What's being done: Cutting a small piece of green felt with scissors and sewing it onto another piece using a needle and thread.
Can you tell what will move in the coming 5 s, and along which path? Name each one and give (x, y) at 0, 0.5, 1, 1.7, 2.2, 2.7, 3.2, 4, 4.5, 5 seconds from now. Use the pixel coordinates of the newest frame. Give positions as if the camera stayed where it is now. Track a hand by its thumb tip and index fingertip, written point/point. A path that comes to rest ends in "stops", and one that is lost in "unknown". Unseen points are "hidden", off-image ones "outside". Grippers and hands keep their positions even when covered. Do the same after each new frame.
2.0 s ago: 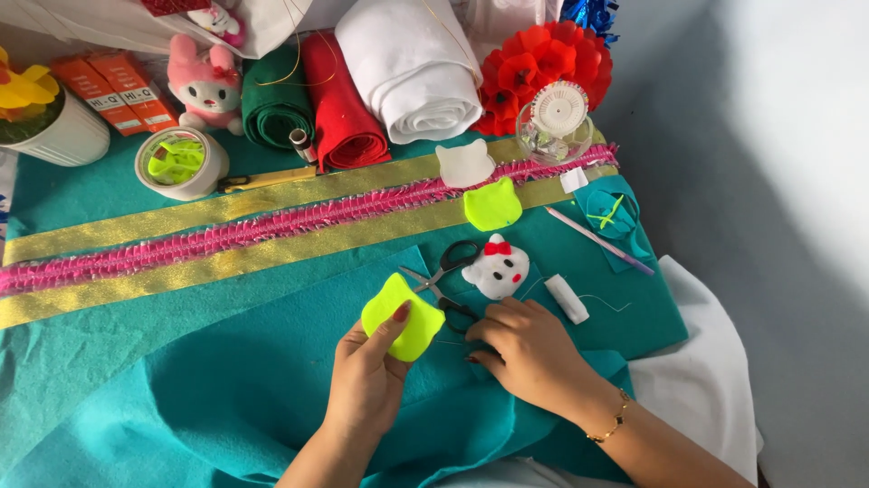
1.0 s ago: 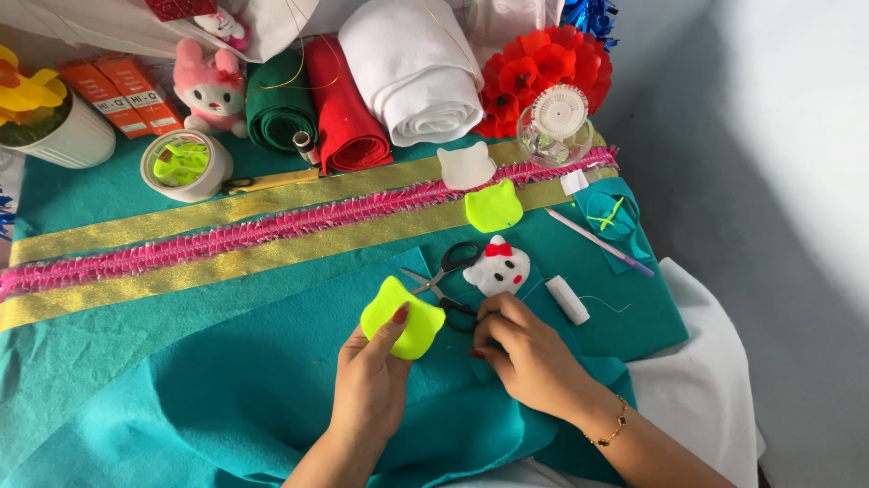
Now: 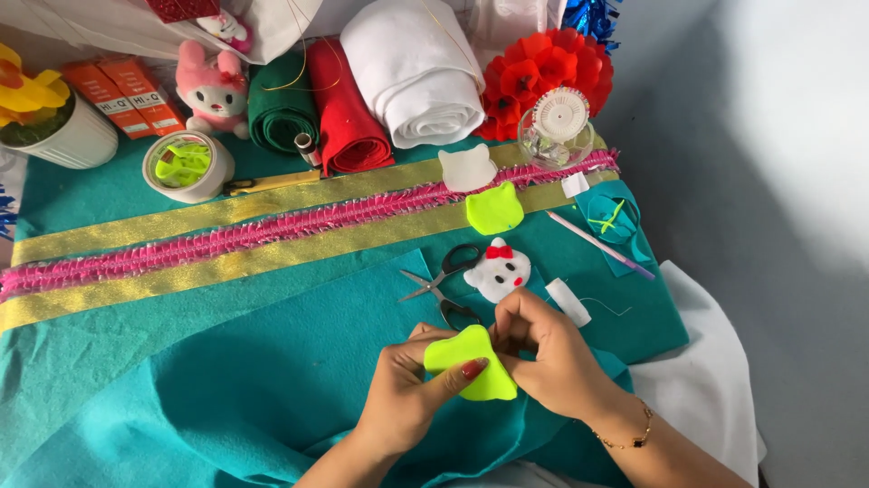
neon green layered felt cat cutout: (470, 363) (505, 209) (510, 238) (502, 229) (498, 237) (494, 245) (495, 251) (494, 256) (498, 251) (496, 247)
sewing needle with white thread: (493, 346) (582, 223) (538, 249) (543, 245) (546, 264) (547, 273) (541, 270) (531, 277) stops
left hand: (479, 365)/(478, 360) (503, 215)/(512, 204) (509, 245)/(517, 243) (518, 232)/(514, 223) (513, 232)/(513, 225) (519, 246)/(519, 232) (519, 254)/(518, 243) (516, 257)/(513, 247) (518, 253)/(522, 243) (518, 247)/(522, 239)
right hand: (478, 362)/(495, 334) (609, 239)/(608, 228) (560, 261)/(548, 254) (551, 263)/(544, 243) (567, 274)/(553, 251) (566, 285)/(562, 273) (549, 276)/(543, 276) (548, 281)/(545, 287) (544, 281)/(543, 291) (541, 280)/(541, 293)

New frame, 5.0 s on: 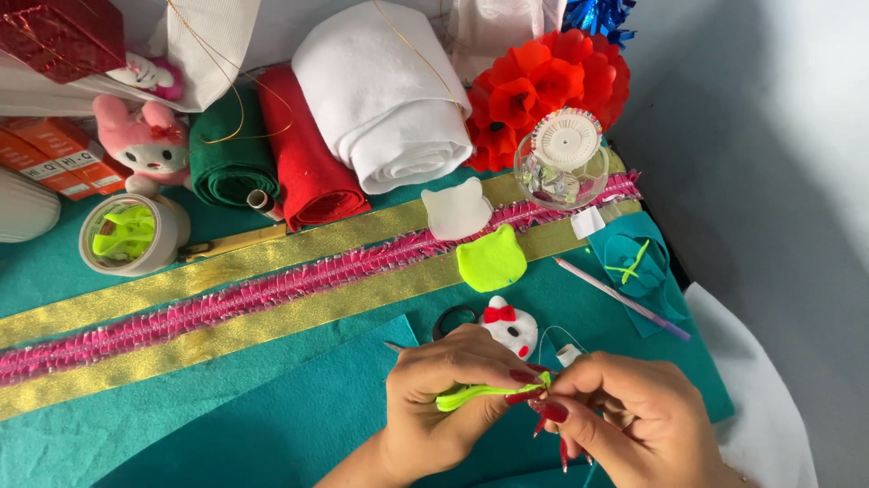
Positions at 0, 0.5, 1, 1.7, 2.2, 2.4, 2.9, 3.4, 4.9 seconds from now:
neon green layered felt cat cutout: (492, 392) (486, 388) (485, 393) (478, 404) (479, 404) (485, 391) (502, 389) (507, 391) (500, 390)
sewing needle with white thread: (543, 393) (547, 391) (547, 390) (543, 392) (547, 394) (545, 401) (554, 389) (574, 365) (844, 240)
left hand: (520, 390)/(525, 380) (511, 386)/(518, 378) (516, 392)/(521, 384) (509, 396)/(520, 393) (512, 399)/(521, 393) (510, 389)/(518, 383) (530, 400)/(518, 356) (534, 405)/(522, 354) (527, 402)/(513, 342)
right hand: (553, 404)/(554, 414) (557, 412)/(552, 422) (560, 410)/(552, 418) (558, 406)/(553, 410) (540, 415)/(548, 426) (575, 372)/(559, 360) (563, 372)/(560, 374) (598, 349)/(596, 350) outside

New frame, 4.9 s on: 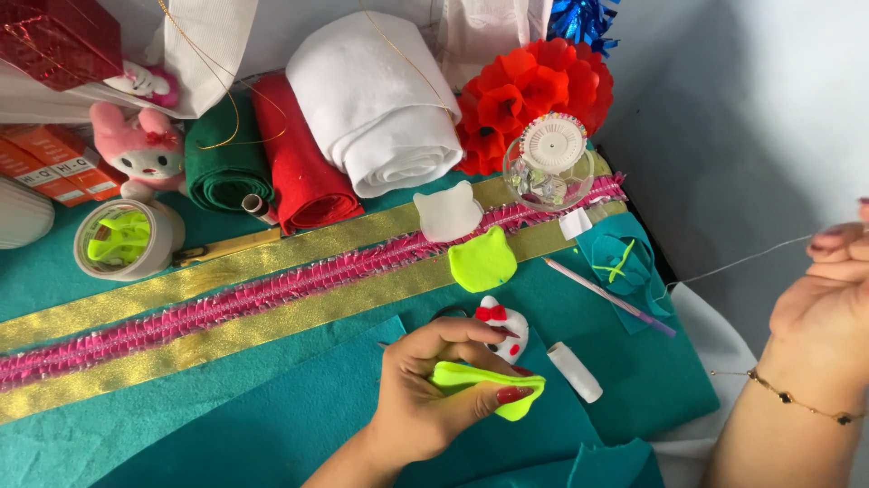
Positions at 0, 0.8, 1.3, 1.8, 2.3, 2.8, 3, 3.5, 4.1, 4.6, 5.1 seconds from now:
neon green layered felt cat cutout: (489, 385) (492, 402) (493, 399) (494, 400) (487, 379) (490, 382) (489, 382) (487, 381) (499, 383) (496, 377) (500, 367)
sewing needle with white thread: (817, 237) (567, 411) (585, 415) (576, 416) (545, 390) (541, 393) (540, 391) (548, 382) (552, 383) (546, 385) (542, 362)
left hand: (516, 395)/(502, 339) (510, 414)/(508, 372) (511, 416)/(508, 370) (512, 415)/(512, 366) (514, 386)/(507, 353) (514, 384)/(507, 362) (515, 386)/(510, 366) (511, 385)/(506, 361) (528, 398)/(511, 349) (529, 392)/(516, 353) (523, 374)/(522, 353)
right hand: outside/(844, 274) (593, 409)/(567, 398) (607, 405)/(598, 404) (580, 411)/(585, 401) (572, 400)/(562, 395) (564, 403)/(554, 401) (563, 403)/(552, 398) (585, 392)/(566, 379) (573, 382)/(566, 380) (564, 386)/(549, 380) (560, 369)/(549, 358)

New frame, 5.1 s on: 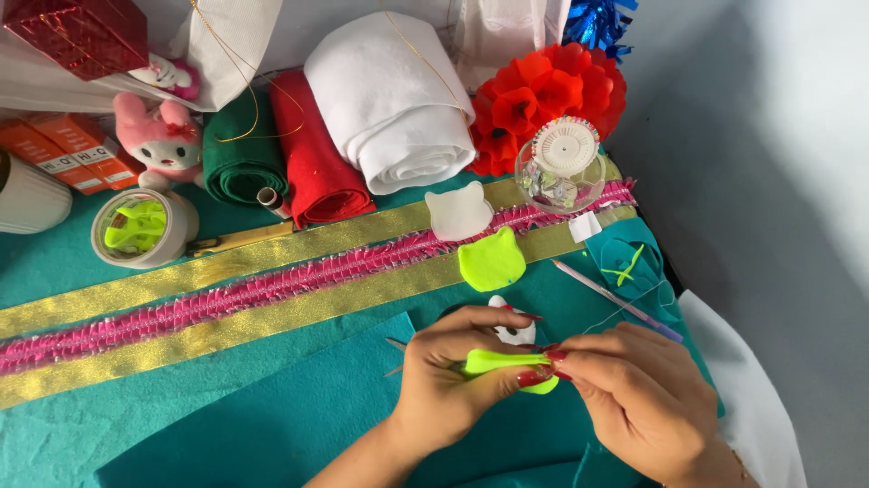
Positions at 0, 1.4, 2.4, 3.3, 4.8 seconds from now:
neon green layered felt cat cutout: (509, 365) (556, 300) (559, 298) (560, 297) (493, 329)
sewing needle with white thread: (551, 361) (604, 309) (611, 308) (612, 307) (538, 327)
pink bunny plush toy: (160, 141) (165, 140) (175, 159) (175, 156) (162, 142)
left hand: (532, 371)/(531, 351) (158, 169)/(130, 139) (172, 190)/(161, 181) (163, 190)/(141, 151) (534, 353)/(523, 321)
right hand: (569, 368)/(558, 356) (616, 315)/(622, 307) (624, 317)/(630, 309) (626, 315)/(630, 309) (556, 341)/(558, 327)

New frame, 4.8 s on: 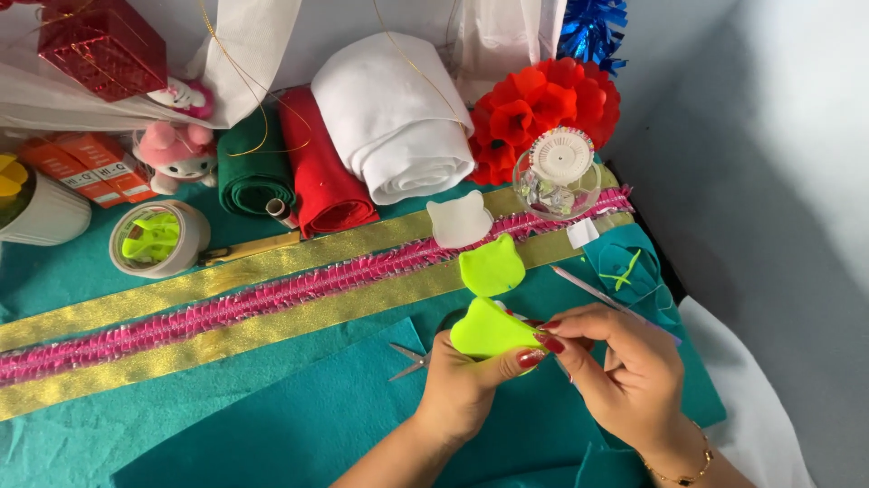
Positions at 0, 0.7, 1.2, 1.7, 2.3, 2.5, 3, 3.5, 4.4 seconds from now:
neon green layered felt cat cutout: (494, 332) (410, 298) (405, 289) (413, 289) (417, 291) (418, 291) (425, 312) (492, 422) (497, 419)
sewing needle with white thread: (538, 329) (571, 314) hidden hidden hidden hidden hidden (571, 418) (568, 421)
white felt kitty face with red bow: (499, 338) (499, 338) (496, 345) (558, 304) (609, 360) (622, 376) (628, 368) (531, 337) (531, 337)
left hand: (534, 355)/(524, 324) (441, 300)/(436, 283) (432, 287)/(422, 278) (437, 288)/(427, 274) (443, 290)/(434, 279) (446, 291)/(435, 283) (463, 317)/(459, 303) (539, 431)/(539, 401) (547, 430)/(542, 401)
right hand: (556, 342)/(557, 329) (584, 315)/(580, 310) (511, 335)/(513, 336) (602, 326)/(603, 324) (641, 376)/(658, 393) (662, 401)/(681, 415) (663, 381)/(683, 402) (584, 422)/(578, 411) (588, 414)/(575, 420)

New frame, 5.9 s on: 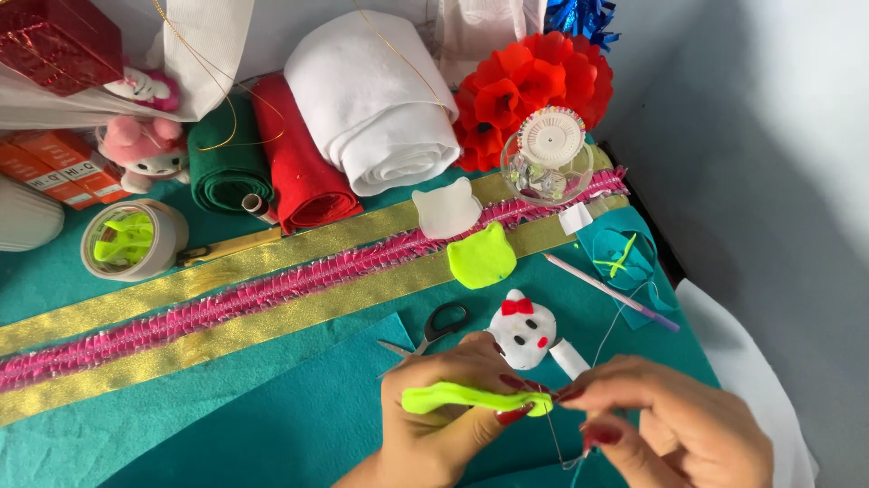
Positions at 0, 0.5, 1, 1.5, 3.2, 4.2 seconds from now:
neon green layered felt cat cutout: (475, 399) (449, 380) (445, 373) (463, 305) (490, 361) (490, 361)
sewing needle with white thread: (550, 399) (714, 289) (605, 299) (612, 383) (487, 442) outside
left hand: (519, 406)/(518, 386) (490, 383)/(489, 362) (487, 369)/(481, 353) (502, 324)/(472, 288) (447, 411)/(481, 460) outside
right hand: (595, 414)/(581, 400) (758, 301)/(747, 304) (612, 307)/(597, 299) (639, 377)/(631, 405) outside outside

